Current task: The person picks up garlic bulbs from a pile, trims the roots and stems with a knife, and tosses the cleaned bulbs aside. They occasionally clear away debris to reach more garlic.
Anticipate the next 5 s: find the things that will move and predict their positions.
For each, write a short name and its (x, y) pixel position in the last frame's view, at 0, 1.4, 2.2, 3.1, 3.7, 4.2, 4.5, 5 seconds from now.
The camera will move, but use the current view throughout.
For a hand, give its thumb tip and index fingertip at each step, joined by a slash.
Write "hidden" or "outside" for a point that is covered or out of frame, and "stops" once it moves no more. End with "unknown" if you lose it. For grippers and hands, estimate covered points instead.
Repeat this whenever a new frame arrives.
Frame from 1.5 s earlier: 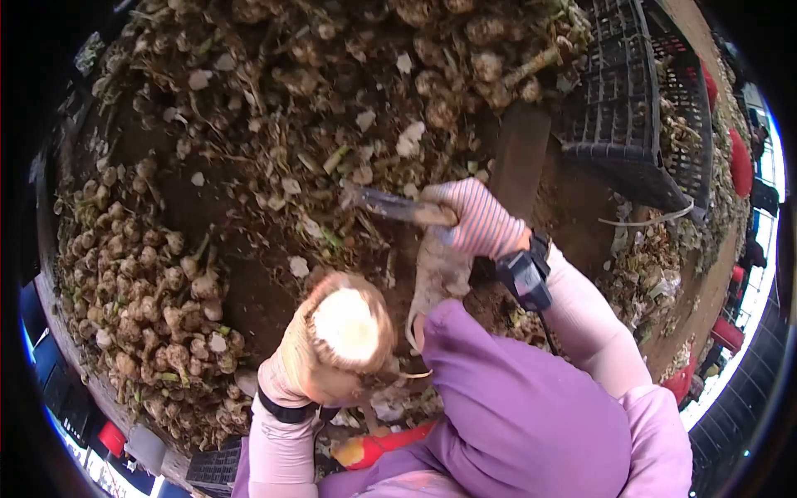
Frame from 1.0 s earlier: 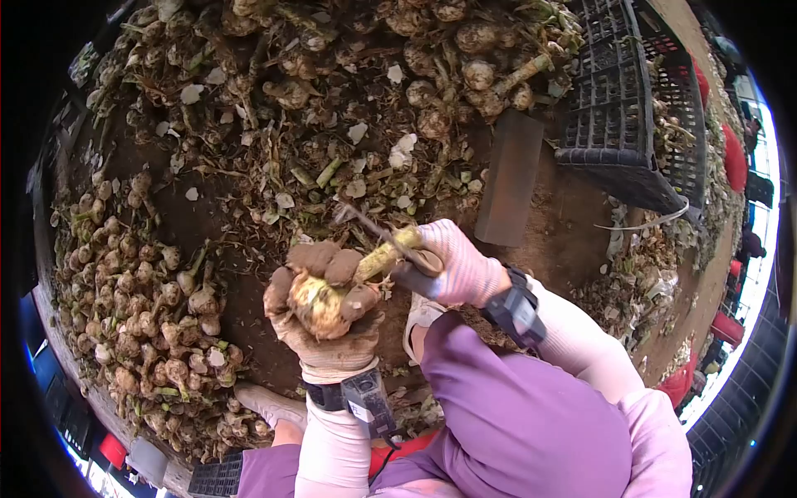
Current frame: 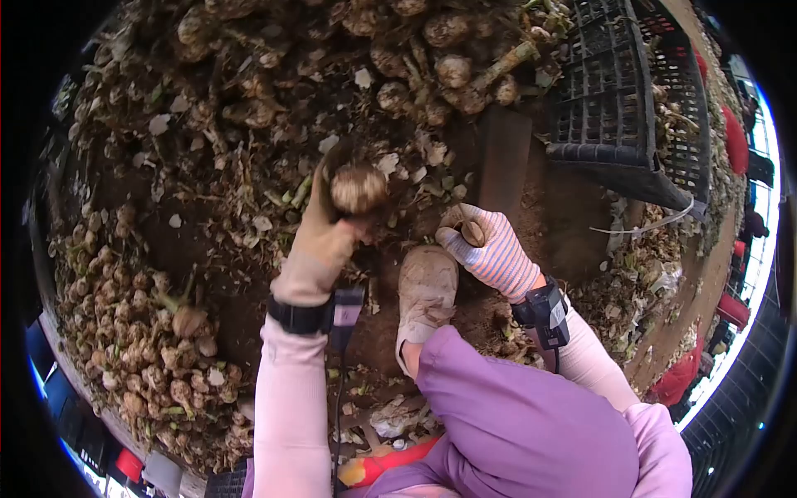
curved knife with wooden handle: (471, 229) (373, 242) (362, 274) (394, 248) (392, 219) (405, 205) (429, 191) (329, 295)
large muddy garlic bulb: (359, 189) (272, 341) (325, 362) (197, 354) hidden hidden hidden hidden
garlic bulb with green stem: hidden (255, 114) (255, 114) (255, 114) (255, 114) (255, 114) (262, 127) (297, 283)
left hand: (379, 215)/(350, 151) (308, 377)/(267, 282) (361, 363)/(341, 314) (164, 357)/(158, 328) (211, 252)/(198, 239) (191, 187)/(185, 170) (240, 129)/(239, 115) (307, 302)/(303, 279)
right hand: (441, 239)/(445, 231) (396, 279)/(391, 263) (413, 281)/(401, 264) (389, 291)/(388, 287) (384, 281)/(382, 276) (393, 267)/(394, 262) (411, 253)/(411, 249) (387, 280)/(376, 261)

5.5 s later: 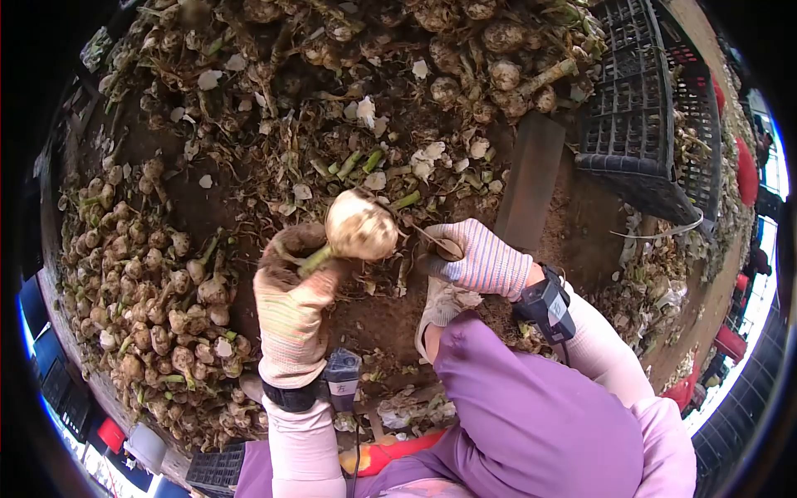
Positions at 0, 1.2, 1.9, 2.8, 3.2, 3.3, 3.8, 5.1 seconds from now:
curved knife with wooden handle: (435, 240) (394, 320) (423, 190) (419, 199) (377, 245) (378, 264) (401, 316) (456, 203)
garlic bulb with green stem: (361, 227) (370, 307) hidden hidden hidden hidden hidden hidden
small garlic bulb: hidden hidden hidden (335, 212) (313, 256) (317, 262) (384, 291) hidden
left hand: (351, 266)/(332, 227) (403, 336)/(384, 299) (155, 251)/(158, 221) (321, 222)/(314, 201) (349, 267)/(320, 218) (357, 279)/(323, 228) (419, 314)/(379, 264) (287, 221)/(272, 204)
right hand: (425, 266)/(426, 256) (428, 286)/(409, 268) (418, 228)/(420, 220) (431, 232)/(439, 223) (433, 258)/(422, 232) (436, 268)/(418, 240) (446, 277)/(427, 256) (442, 253)/(442, 248)

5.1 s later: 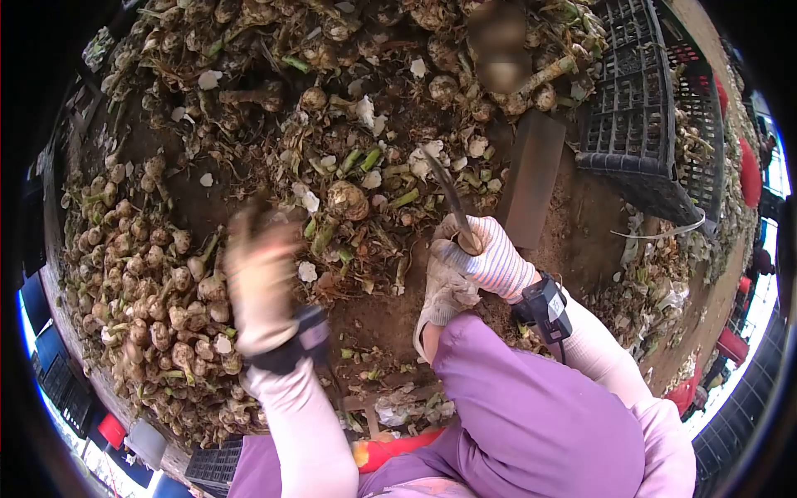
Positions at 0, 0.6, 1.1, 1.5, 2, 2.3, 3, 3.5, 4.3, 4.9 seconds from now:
curved knife with wooden handle: (452, 202) (364, 293) (383, 314) (396, 318) (395, 261) (358, 304) (390, 271) (412, 227) (431, 185) (372, 241)
large muddy garlic bulb: (347, 200) (341, 252) (362, 277) (363, 302) (337, 284) (356, 263) (362, 294) (293, 289) hidden hidden
garlic bulb with brown stem: (270, 96) (270, 96) (270, 96) (270, 96) (270, 96) (270, 96) (270, 96) (270, 96) (270, 96) (309, 198)
left hand: (284, 219)/(270, 202) (367, 302)/(355, 262) (397, 322)/(388, 270) (396, 349)/(387, 290) (348, 325)/(337, 266) (395, 296)/(411, 264) (404, 324)/(350, 260) (239, 304)/(280, 238) (189, 180)/(168, 147) (337, 234)/(311, 181)
right hand: (437, 252)/(438, 247) (431, 280)/(414, 254) (434, 291)/(422, 255) (436, 267)/(422, 251) (442, 266)/(425, 240) (421, 287)/(407, 261) (440, 265)/(423, 245) (428, 262)/(431, 251) (417, 245)/(417, 235) (422, 248)/(413, 227)

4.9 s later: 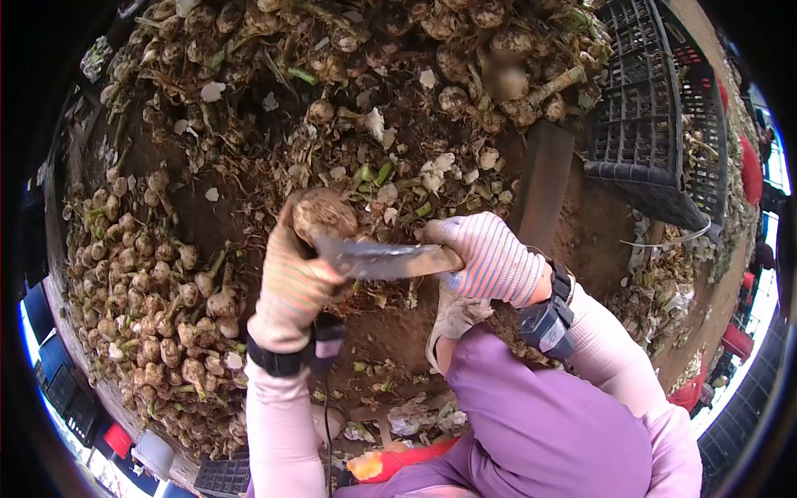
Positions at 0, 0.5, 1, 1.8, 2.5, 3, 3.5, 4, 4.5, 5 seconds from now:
curved knife with wooden handle: (389, 260) (378, 325) (418, 247) (460, 217) (457, 211) (454, 208) (383, 297) (383, 318) (403, 331) (441, 222)
garlic bulb with brown stem: (324, 218) (371, 279) (395, 381) hidden hidden hidden hidden hidden hidden hidden
small garlic bulb: (321, 112) (321, 112) (321, 112) (321, 112) (329, 130) (335, 143) (371, 258) (391, 274) (411, 290) (369, 302)
left hand: (355, 255)/(324, 199) (393, 312)/(363, 254) (421, 410)/(417, 341) (114, 396)/(104, 394) (315, 171)/(310, 140) (320, 165)/(330, 119) (389, 286)/(379, 234) (395, 283)/(396, 254) (432, 311)/(438, 277) (400, 301)/(387, 278)
right hand: (439, 267)/(430, 245) (442, 293)/(431, 271) (461, 258)/(448, 240) (445, 278)/(443, 277) (452, 262)/(451, 263) (449, 257)/(452, 250) (452, 286)/(436, 258) (447, 297)/(440, 266) (458, 296)/(447, 273) (455, 259)/(452, 238)

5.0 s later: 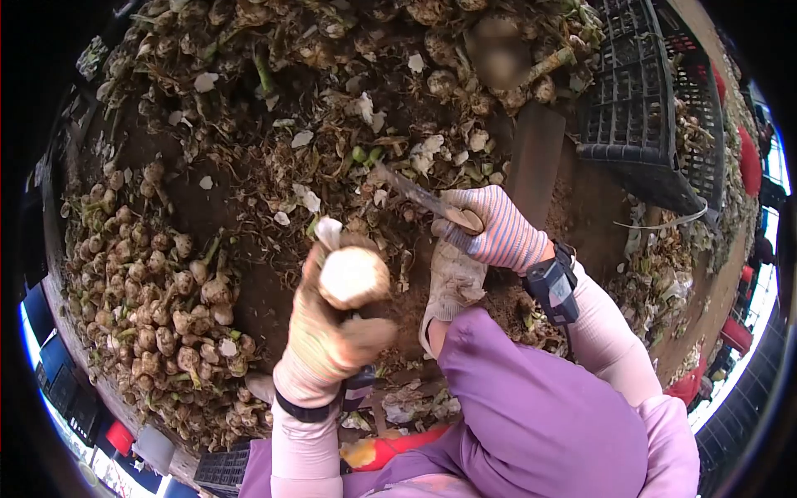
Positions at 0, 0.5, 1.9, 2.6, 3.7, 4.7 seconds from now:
curved knife with wooden handle: (427, 199) (428, 242) (452, 174) (463, 185) (393, 243) (412, 262)
small garlic bulb: (352, 276) (219, 317) hidden hidden hidden hidden
large garlic bulb with thick stem: hidden hidden (344, 113) (396, 172) (402, 381) (237, 321)
left hand: (379, 270)/(370, 251) (227, 265)/(242, 312) (335, 183)/(298, 139) (368, 210)/(358, 149) (428, 383)/(420, 322) (220, 315)/(213, 288)
right hand: (442, 236)/(439, 216) (412, 262)/(411, 259) (447, 230)/(446, 226) (474, 227)/(470, 213) (440, 258)/(425, 241) (404, 282)/(405, 275)

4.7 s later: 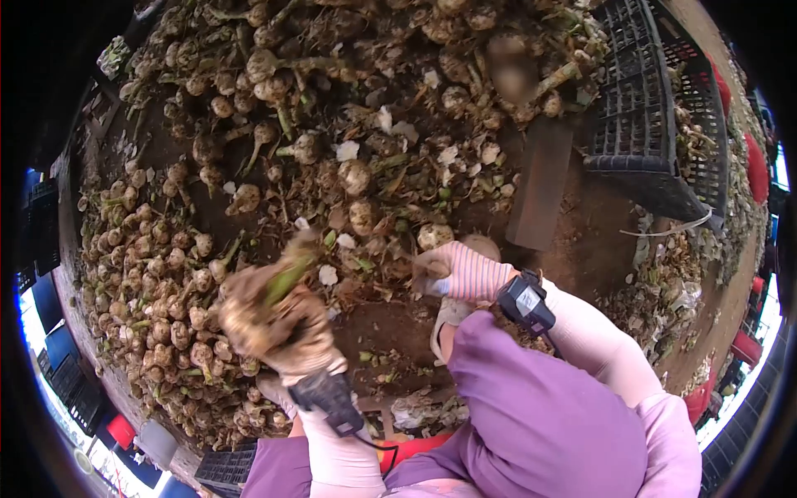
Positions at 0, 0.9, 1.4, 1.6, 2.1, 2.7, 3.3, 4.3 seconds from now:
curved knife with wooden handle: (426, 266) (399, 213) (370, 247) (349, 292) (401, 239) (392, 251) (421, 211) (479, 232)
muddy garlic bulb: (247, 197) (247, 197) (283, 235) (327, 260) (379, 347) (325, 293) hidden hidden
garlic bulb with long stem: (354, 176) (354, 176) (354, 176) (354, 176) (354, 176) (354, 176) (354, 176) (340, 200)
left hand: (242, 304)/(237, 279) (200, 252)/(180, 215) (308, 248)/(281, 218) (352, 278)/(333, 242) (399, 361)/(391, 307) (274, 282)/(322, 269) (268, 181)/(248, 168) (351, 203)/(337, 176)
right hand: (418, 285)/(419, 279) (399, 274)/(405, 275) (413, 263)/(408, 248) (417, 280)/(399, 256) (445, 252)/(433, 236) (408, 283)/(409, 273) (419, 264)/(423, 262) (453, 240)/(456, 238)

